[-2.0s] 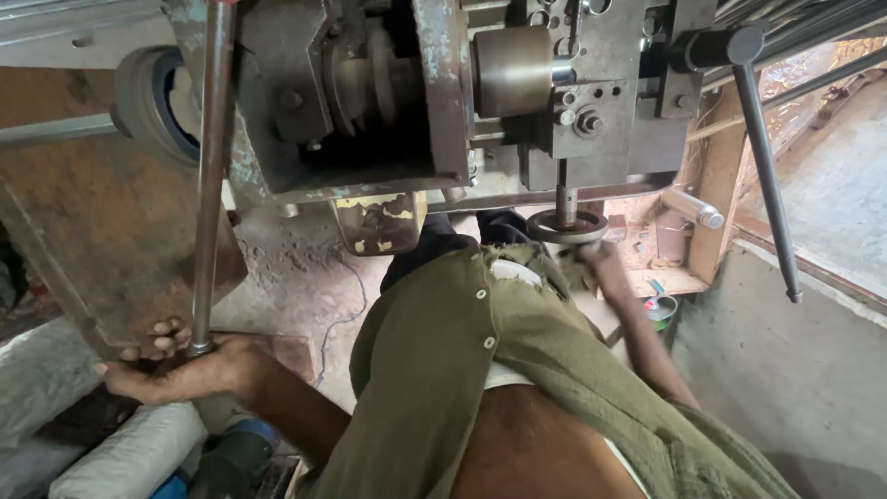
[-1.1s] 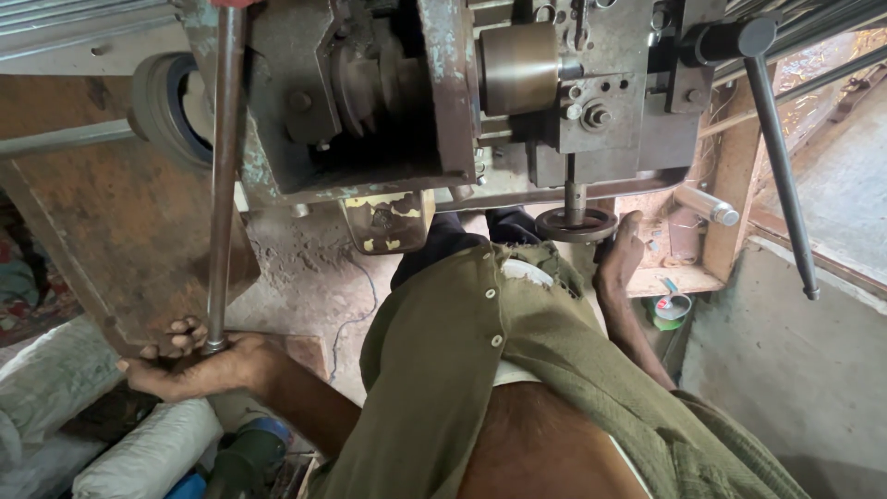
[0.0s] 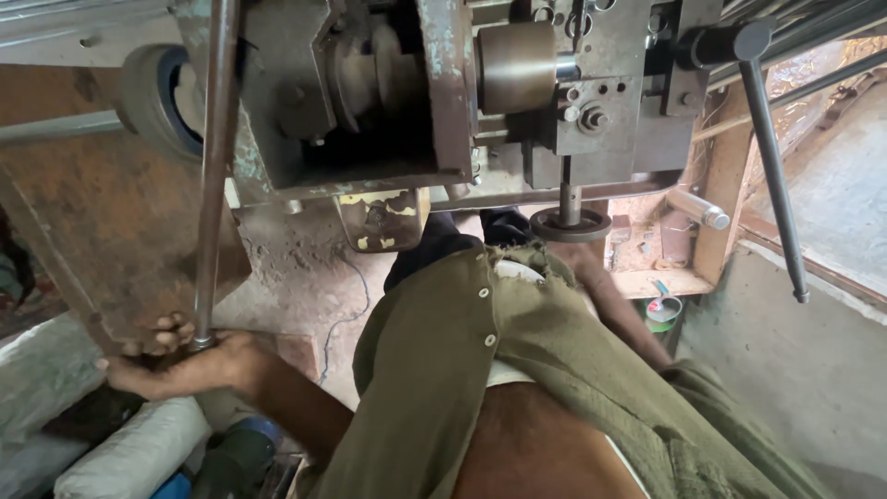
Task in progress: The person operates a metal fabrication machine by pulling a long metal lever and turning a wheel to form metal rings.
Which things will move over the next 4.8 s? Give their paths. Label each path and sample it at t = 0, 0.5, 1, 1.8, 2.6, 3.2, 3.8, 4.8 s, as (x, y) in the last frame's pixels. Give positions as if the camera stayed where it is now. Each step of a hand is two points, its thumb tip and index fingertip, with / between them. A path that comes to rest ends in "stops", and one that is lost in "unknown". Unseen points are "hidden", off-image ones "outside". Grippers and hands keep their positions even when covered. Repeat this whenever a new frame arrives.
right hand: (538, 251)/(538, 217) (529, 242)/(535, 217) (633, 219)/(590, 218) (573, 252)/(560, 256) (559, 230)/(559, 213) (631, 213)/(589, 216) (547, 222)/(542, 222) (566, 225)/(561, 214)

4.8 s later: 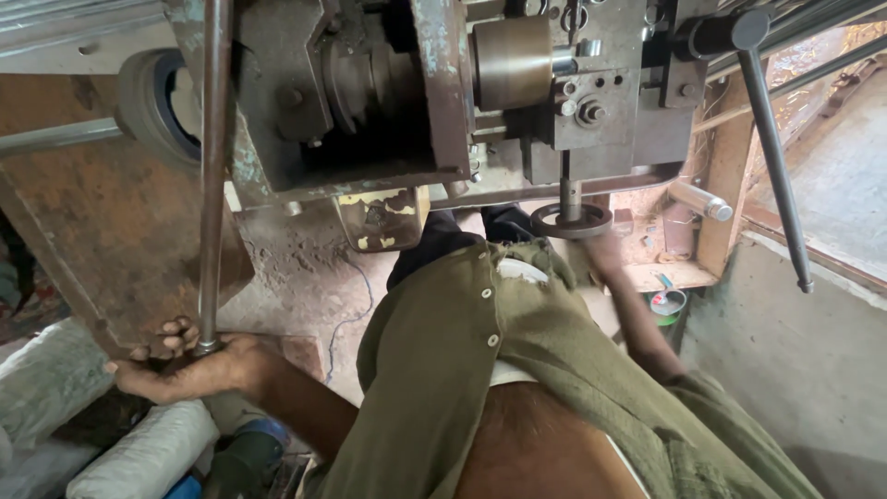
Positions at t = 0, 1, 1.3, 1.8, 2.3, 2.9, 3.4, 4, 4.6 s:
left hand: (112, 366)/(150, 351) (118, 372)/(156, 348) (113, 371)/(143, 346) (204, 330)/(126, 372) (121, 368)/(116, 333) (116, 370)/(130, 338) (119, 368)/(113, 325) (184, 342)/(130, 351) (120, 365)/(119, 329)
right hand: (569, 221)/(564, 211) (566, 225)/(560, 239) (589, 225)/(583, 226) (562, 227)/(549, 224) (543, 232)/(542, 212) (637, 209)/(598, 221) (541, 214)/(535, 206) (566, 223)/(558, 217) (548, 228)/(542, 215)

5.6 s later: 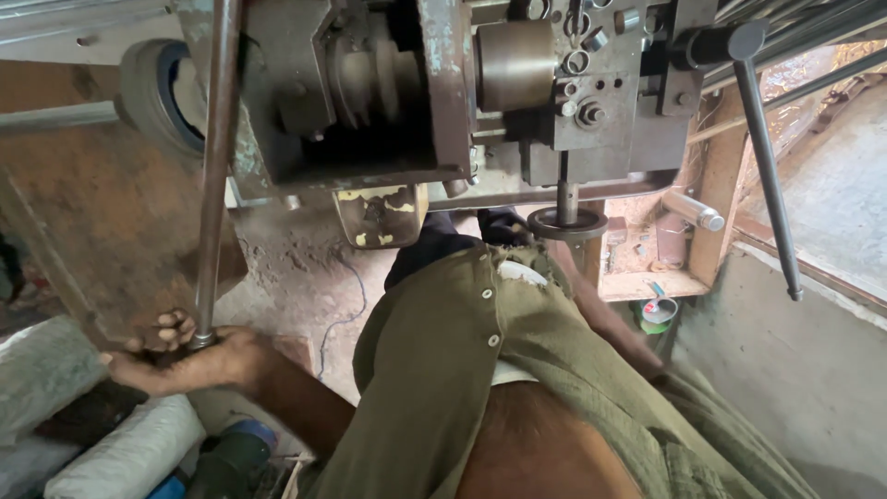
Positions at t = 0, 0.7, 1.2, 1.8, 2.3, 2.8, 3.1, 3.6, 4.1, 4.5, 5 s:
left hand: (143, 367)/(104, 353) (201, 318)/(123, 364) (112, 367)/(124, 332) (109, 368)/(143, 339) (107, 363)/(144, 339) (127, 372)/(151, 343) (97, 354)/(135, 336) (99, 362)/(136, 344) (102, 359)/(141, 342) (108, 359)/(147, 340) (112, 365)/(140, 341)
right hand: (536, 225)/(528, 215) (551, 233)/(545, 219) (532, 238)/(531, 223) (627, 213)/(585, 221) (532, 227)/(535, 219) (550, 233)/(538, 223) (545, 244)/(543, 240) (578, 230)/(556, 236) (633, 218)/(590, 220) (546, 221)/(533, 218) (531, 243)/(533, 232)

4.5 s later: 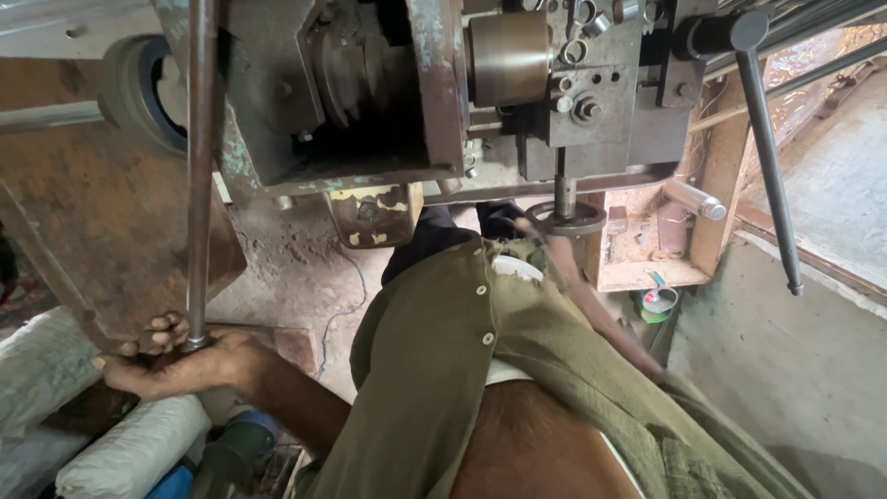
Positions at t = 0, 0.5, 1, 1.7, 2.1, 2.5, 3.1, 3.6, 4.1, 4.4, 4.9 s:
left hand: (101, 365)/(140, 345) (105, 372)/(133, 346) (98, 370)/(130, 345) (105, 376)/(134, 347) (98, 372)/(136, 352) (95, 369)/(137, 352) (87, 366)/(122, 346) (94, 370)/(133, 353) (95, 375)/(133, 353) (106, 375)/(141, 350) (104, 373)/(138, 348)
right hand: (542, 214)/(530, 210) (528, 236)/(530, 224) (571, 238)/(562, 222) (626, 208)/(583, 210) (567, 220)/(561, 227) (584, 244)/(567, 247) (536, 239)/(527, 225) (581, 218)/(562, 243) (632, 208)/(585, 220) (530, 226)/(527, 216) (535, 244)/(536, 227)

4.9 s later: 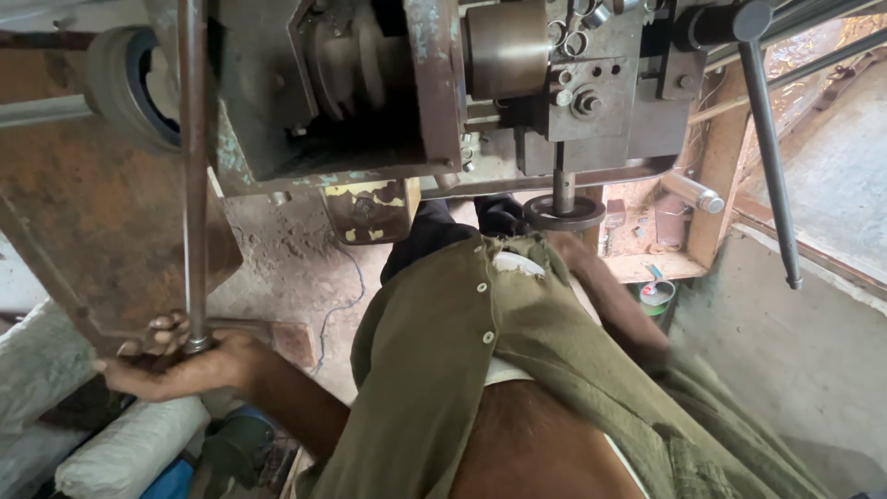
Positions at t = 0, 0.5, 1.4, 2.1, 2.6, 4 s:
right hand: (534, 241)/(535, 224) (559, 239)/(553, 223) (635, 210)/(587, 224) (585, 233)/(577, 238) (543, 219)/(539, 211) (563, 220)/(558, 221)

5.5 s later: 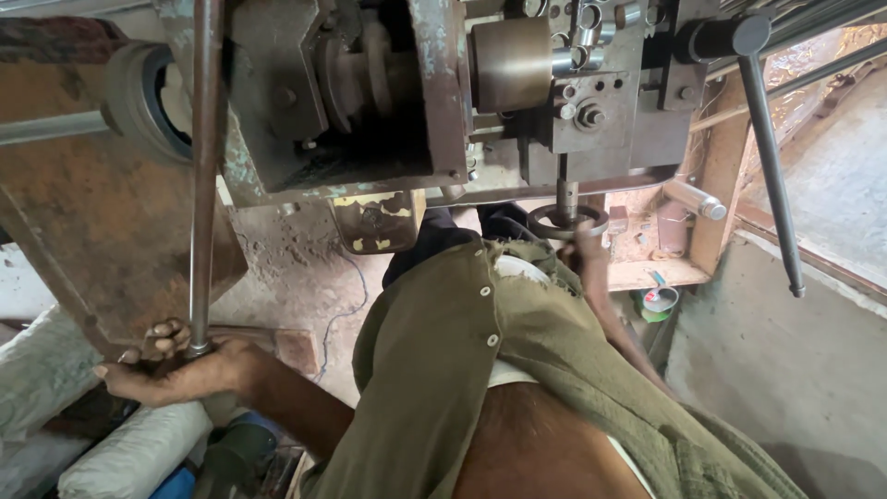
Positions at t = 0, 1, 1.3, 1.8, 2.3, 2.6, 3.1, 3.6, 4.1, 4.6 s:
left hand: (103, 375)/(139, 356) (104, 375)/(143, 353) (115, 379)/(149, 355) (106, 373)/(141, 355) (104, 379)/(141, 356) (105, 375)/(145, 356) (108, 370)/(144, 351) (188, 356)/(139, 368) (109, 375)/(138, 356) (106, 376)/(141, 357)
right hand: (590, 224)/(568, 224) (574, 225)/(571, 226) (532, 245)/(534, 231) (574, 244)/(568, 236) (610, 220)/(581, 225) (634, 215)/(591, 215) (523, 236)/(528, 209) (554, 229)/(552, 223) (590, 236)/(578, 227) (627, 218)/(585, 218)

